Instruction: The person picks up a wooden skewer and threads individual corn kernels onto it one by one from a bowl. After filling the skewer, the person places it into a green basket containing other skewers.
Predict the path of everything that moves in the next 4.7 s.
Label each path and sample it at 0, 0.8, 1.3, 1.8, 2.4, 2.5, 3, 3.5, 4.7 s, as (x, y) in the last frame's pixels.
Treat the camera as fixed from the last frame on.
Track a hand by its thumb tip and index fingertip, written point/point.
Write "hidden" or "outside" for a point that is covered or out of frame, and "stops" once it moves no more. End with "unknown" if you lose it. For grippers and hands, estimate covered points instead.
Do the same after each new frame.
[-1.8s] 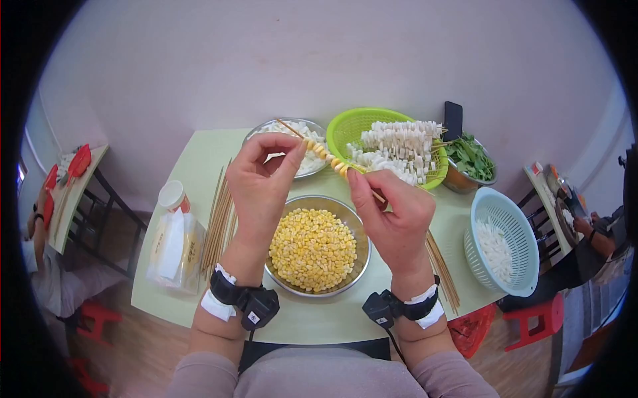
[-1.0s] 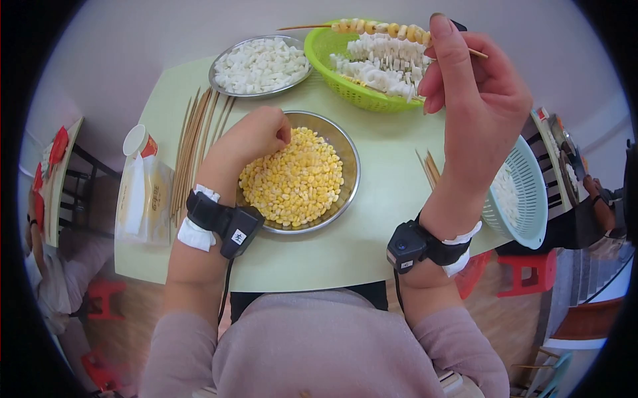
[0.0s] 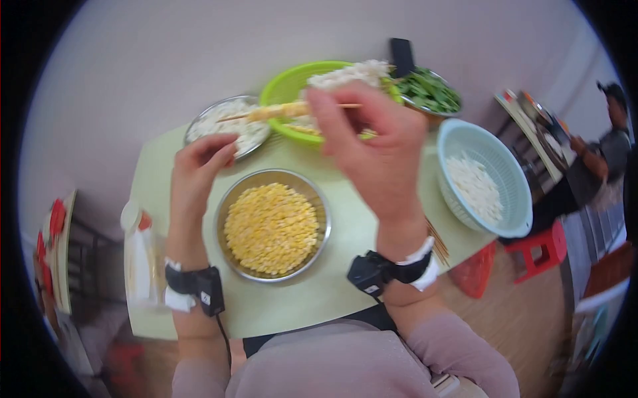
wooden skewer with corn kernels: (289, 109) (256, 118) (253, 129) (213, 150) (214, 144) (213, 140) (242, 122) (293, 93) (239, 115)
yellow corn kernel: (236, 138) (208, 131) (207, 131) (187, 125) (199, 122) (202, 122) hidden hidden hidden
left hand: (232, 148)/(235, 139) (210, 139)/(207, 125) (210, 136)/(205, 124) (191, 130)/(184, 122) (198, 130)/(192, 121) (200, 131)/(195, 122) (209, 133)/(205, 121) (249, 198)/(249, 192) (176, 124)/(180, 118)
right hand: (314, 98)/(322, 115) (312, 93)/(313, 113) (288, 118)/(296, 125) (239, 164)/(253, 162) (231, 160)/(255, 167) (232, 155)/(255, 164) (269, 125)/(278, 127) (330, 80)/(336, 89) (287, 111)/(292, 120)

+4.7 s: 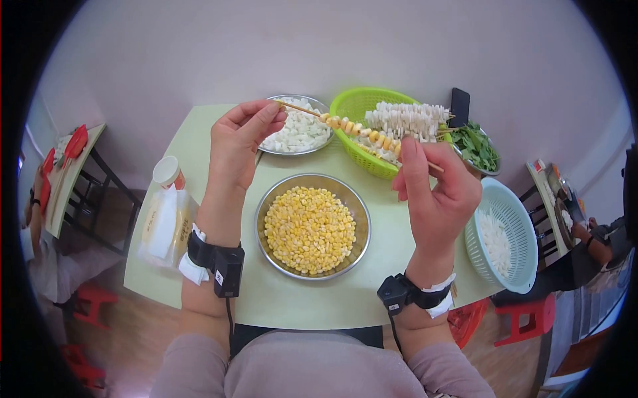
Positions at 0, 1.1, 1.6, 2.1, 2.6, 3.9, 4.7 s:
wooden skewer with corn kernels: (361, 131) (347, 133) (343, 134) (358, 128) (395, 126) (315, 164) (331, 164)
yellow corn kernel: (279, 103) (277, 100) (309, 114) hidden hidden hidden hidden
yellow corn kernel: hidden hidden hidden hidden hidden (292, 189) (261, 164)
left hand: (271, 107)/(273, 103) (272, 106)/(273, 100) (304, 120)/(302, 113) (301, 116)/(301, 115) (302, 195)/(303, 190) (288, 192)/(287, 187) (259, 170)/(254, 163)
right hand: (406, 147)/(404, 154) (389, 153)/(387, 160) (374, 149)/(377, 159) (393, 142)/(393, 151) (444, 136)/(432, 145) (340, 174)/(346, 181) (381, 178)/(379, 181)

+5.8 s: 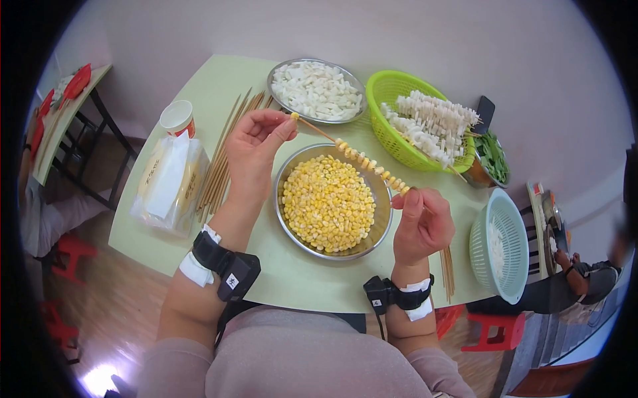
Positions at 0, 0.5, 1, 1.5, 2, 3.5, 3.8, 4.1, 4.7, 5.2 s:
wooden skewer with corn kernels: (363, 161) (357, 164) (354, 164) (352, 161) (377, 147) (375, 169) (369, 173) (368, 173) (349, 179) (349, 172)
yellow corn kernel: (294, 116) (298, 120) (314, 131) (321, 136) hidden hidden hidden hidden hidden hidden
left hand: (290, 125)/(284, 114) (294, 127)/(286, 120) (311, 139)/(301, 135) (317, 145)/(307, 141) (323, 147)/(318, 134) (295, 136)/(298, 128) (295, 138)/(297, 128) (297, 138)/(299, 128) (298, 139)/(297, 130) (305, 141)/(303, 130)
right hand: (411, 193)/(412, 194) (392, 196)/(400, 200) (383, 191)/(386, 199) (379, 189)/(381, 197) (409, 175)/(405, 177) (400, 180)/(400, 186) (395, 183)/(395, 190) (393, 184)/(395, 193) (364, 199)/(375, 207) (364, 195)/(374, 198)

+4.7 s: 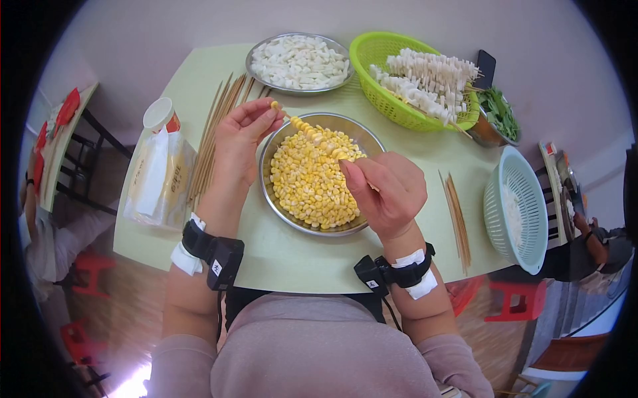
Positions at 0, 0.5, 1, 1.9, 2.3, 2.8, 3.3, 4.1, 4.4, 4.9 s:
wooden skewer with corn kernels: (321, 142) (321, 135) (328, 135) (390, 90) (373, 94) (369, 93) (357, 112) (353, 115) (341, 119) (331, 113)
yellow corn kernel: (275, 105) (276, 104) (291, 110) hidden hidden hidden hidden hidden hidden hidden
yellow corn kernel: hidden hidden hidden hidden hidden (311, 130) (272, 100) (270, 99) (265, 91) (261, 91)
left hand: (270, 111)/(270, 101) (277, 110)/(274, 100) (289, 119)/(288, 107) (327, 202)/(332, 193) (327, 201)/(329, 194) (308, 136)/(309, 127) (271, 107)/(266, 94) (274, 107)/(262, 97) (261, 98)/(257, 89) (248, 96)/(249, 86)
right hand: (342, 164)/(356, 171) (342, 158)/(354, 160) (345, 153)/(353, 155) (455, 114)/(440, 124) (435, 114)/(419, 125) (435, 111)/(419, 124) (429, 113)/(414, 127) (416, 122)/(400, 132) (390, 139)/(384, 138) (389, 138)/(382, 137)

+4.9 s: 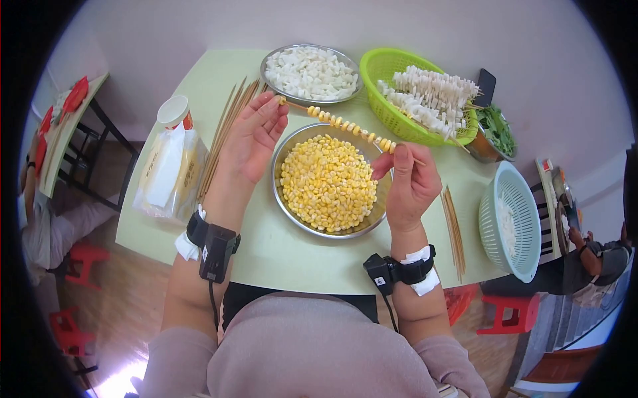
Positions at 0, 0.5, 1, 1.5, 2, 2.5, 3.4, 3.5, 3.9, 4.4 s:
wooden skewer with corn kernels: (348, 126) (368, 120) (385, 114) (374, 120) (373, 121) (360, 132) (340, 135) (337, 135) (341, 136) (332, 136)
yellow corn kernel: (282, 99) (302, 110) hidden hidden hidden hidden hidden hidden hidden hidden
yellow corn kernel: hidden hidden hidden hidden (311, 138) (295, 117) (280, 103) (280, 102) (284, 104) (278, 99)
left hand: (271, 104)/(271, 94) (290, 114)/(289, 98) (307, 135)/(306, 122) (314, 167)/(319, 160) (309, 144)/(305, 137) (294, 123)/(292, 117) (278, 110)/(276, 104) (279, 109)/(276, 103) (283, 111)/(279, 103) (276, 106)/(273, 99)

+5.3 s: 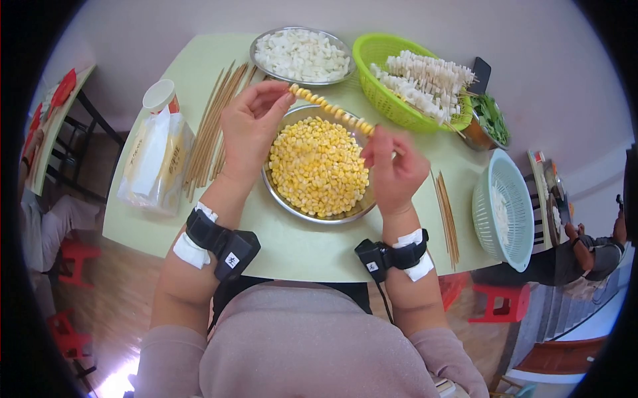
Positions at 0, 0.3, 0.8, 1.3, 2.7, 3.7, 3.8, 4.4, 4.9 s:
wooden skewer with corn kernels: (334, 110) (377, 109) (383, 109) (383, 109) (377, 111) (356, 121) (352, 119) (340, 116) (387, 98)
yellow corn kernel: hidden hidden hidden (295, 102) (292, 97) (285, 90) (283, 88) (289, 89) hidden
left hand: (289, 97)/(285, 86) (303, 134)/(303, 123) (305, 146)/(307, 140) (291, 105)/(296, 99) (283, 101)/(288, 92) (273, 95)/(276, 87) (273, 93)/(276, 86) (277, 95)/(280, 86) (304, 134)/(305, 128)
right hand: (374, 133)/(372, 136) (435, 116)/(421, 125) (440, 115)/(425, 125) (444, 118)/(428, 128) (438, 119)/(422, 128) (386, 141)/(385, 145) (383, 138)/(383, 140) (369, 135)/(366, 134) (444, 118)/(431, 123)

